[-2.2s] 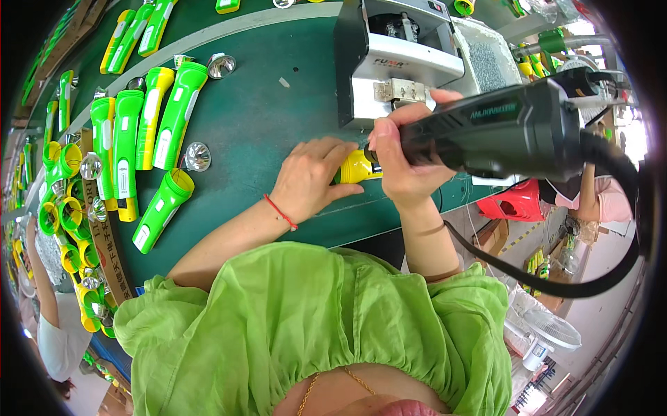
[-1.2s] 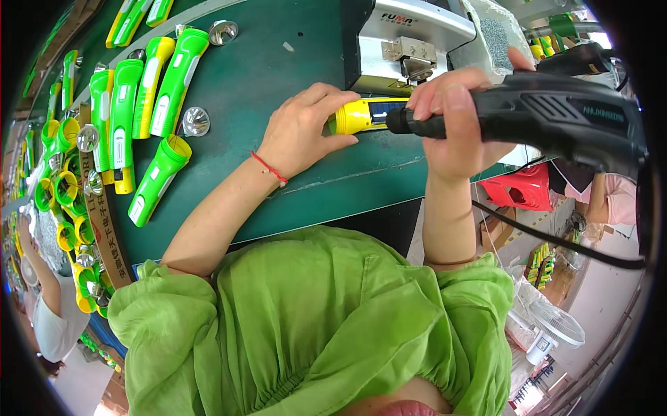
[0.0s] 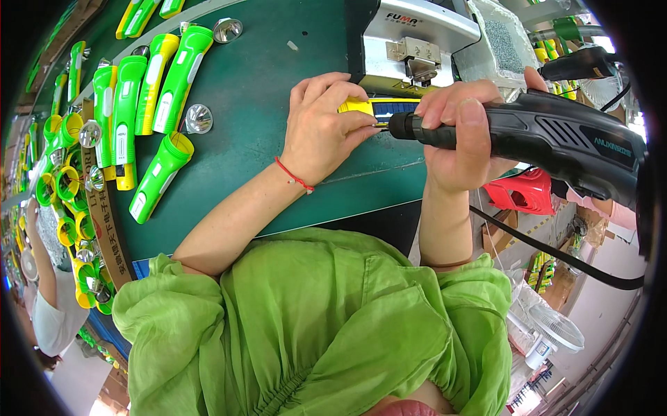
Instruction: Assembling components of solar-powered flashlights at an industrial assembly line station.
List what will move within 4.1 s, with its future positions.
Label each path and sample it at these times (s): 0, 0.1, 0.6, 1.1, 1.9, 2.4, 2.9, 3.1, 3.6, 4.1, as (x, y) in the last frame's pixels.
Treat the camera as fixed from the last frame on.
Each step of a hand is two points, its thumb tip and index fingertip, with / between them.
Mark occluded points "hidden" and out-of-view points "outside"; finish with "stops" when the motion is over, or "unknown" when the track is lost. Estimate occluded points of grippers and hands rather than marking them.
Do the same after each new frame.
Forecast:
black electric screwdriver: (526, 133) (525, 134) (520, 129) (505, 150) (488, 160) (566, 196) (517, 148) (514, 137) (528, 133) (501, 152)
yellow and green solar flashlight: (386, 111) (385, 111) (383, 114) (386, 115) (389, 119) (277, 112) (269, 54) (274, 24) (286, 120) (306, 138)
left hand: (366, 132)/(369, 122) (367, 133)/(369, 122) (358, 138)/(364, 98) (355, 140)/(361, 103) (355, 147)/(363, 106) (264, 143)/(256, 108) (253, 84)/(245, 59) (256, 49)/(248, 21) (255, 145)/(263, 102) (278, 163)/(290, 132)
right hand: (467, 102)/(525, 64) (467, 102)/(525, 63) (449, 95)/(507, 63) (416, 114)/(480, 82) (387, 130)/(430, 108) (520, 159)/(569, 120) (452, 129)/(501, 98) (449, 114)/(496, 86) (450, 107)/(505, 74) (428, 122)/(489, 89)

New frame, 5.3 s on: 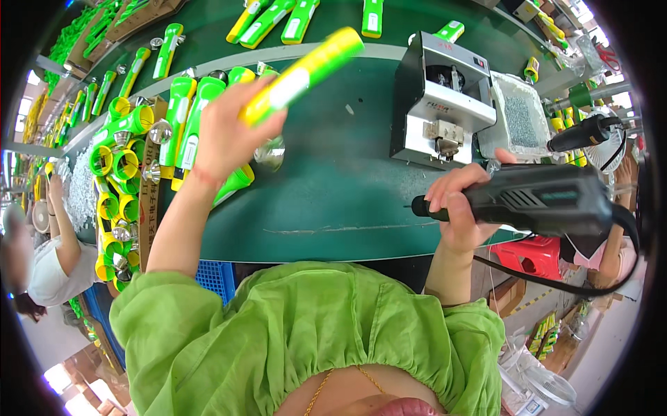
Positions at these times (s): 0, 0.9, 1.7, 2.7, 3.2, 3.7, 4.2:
black electric screwdriver: (516, 200) (505, 212) (539, 136) (500, 138) (547, 142) (526, 166) (513, 188)
yellow and green solar flashlight: (298, 80) (339, 17) (339, 17) hidden hidden hidden hidden
yellow and green solar flashlight: (372, 15) (372, 4) (363, 180) (372, 182) stops
left hand: (283, 113)/(276, 80) (379, 29)/(363, 12) (388, 204)/(396, 174) (403, 204)/(404, 178) (394, 201)/(394, 173) stops
right hand: (454, 195)/(501, 145) (456, 196)/(495, 172) (489, 115)/(515, 100) (444, 138)/(472, 120) (509, 119)/(547, 101) (480, 151)/(506, 126) (451, 169)/(490, 148)

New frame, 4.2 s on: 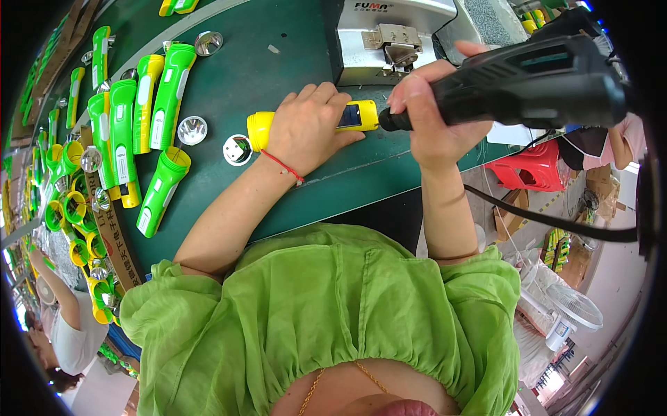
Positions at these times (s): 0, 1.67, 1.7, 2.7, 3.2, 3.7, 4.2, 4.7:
black electric screwdriver: (500, 88) outside outside (463, 57) (521, 31) (502, 98) (497, 103) (509, 112)
yellow and green solar flashlight: (313, 123) (345, 120) (346, 122) (363, 120) (365, 111) (366, 105) stops
left hand: (354, 136)/(348, 104) (320, 149)/(307, 103) (320, 151)/(306, 108) (347, 143)/(332, 105) (337, 144)/(330, 100) (342, 135)/(340, 94) (343, 137)/(341, 93) (339, 144)/(339, 97)
right hand: (407, 78)/(454, 41) outside outside (356, 59)/(399, 21) (457, 4)/outside (411, 78)/(469, 29) (400, 84)/(449, 40) (436, 90)/(491, 40)

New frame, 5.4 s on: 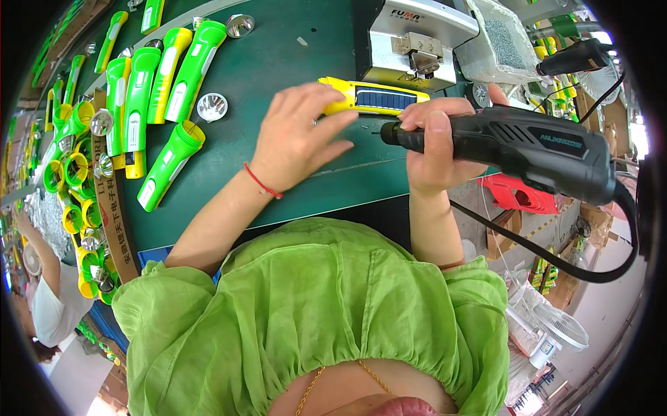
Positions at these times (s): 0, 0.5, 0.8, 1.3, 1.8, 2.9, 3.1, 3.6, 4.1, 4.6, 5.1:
black electric screwdriver: (500, 140) (501, 134) (506, 151) (502, 142) (504, 135) (495, 119) (488, 117) (474, 119) (459, 166) (434, 38) (511, 142)
yellow and green solar flashlight: (373, 99) (373, 99) (373, 99) (373, 99) (373, 99) (367, 98) (364, 99) (368, 103) (377, 108) (380, 99) (289, 104)
left hand: (338, 139)/(351, 107) (343, 150)/(352, 122) (356, 155)/(358, 138) (352, 149)/(352, 139) (348, 142)/(347, 133) (337, 130)/(344, 93) (342, 129)/(344, 94) (343, 121)/(347, 95) (344, 127)/(350, 100) (342, 109)/(351, 83) (268, 138)/(265, 110)
right hand: (429, 110)/(481, 80) (431, 108)/(482, 74) (449, 124)/(503, 80) (446, 115)/(498, 69) (448, 106)/(508, 64) (413, 81)/(484, 57) (406, 81)/(476, 54) (384, 100)/(447, 62) (353, 112)/(385, 100) (362, 53)/(405, 28) (458, 127)/(506, 102)

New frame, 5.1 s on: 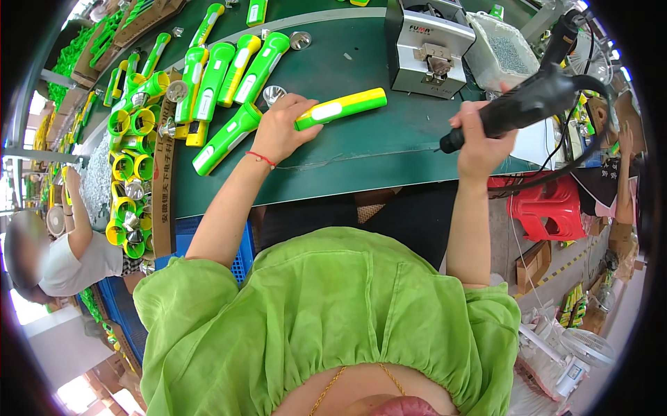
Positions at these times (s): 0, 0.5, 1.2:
black electric screwdriver: (511, 112) (491, 111) (487, 128)
yellow and green solar flashlight: (336, 108) (322, 75) outside
left hand: (317, 129)/(317, 105) (310, 85)/(305, 71) (384, 6)/outside
right hand: (466, 104)/(501, 83) (446, 112)/(479, 88) (440, 131)/(471, 105)

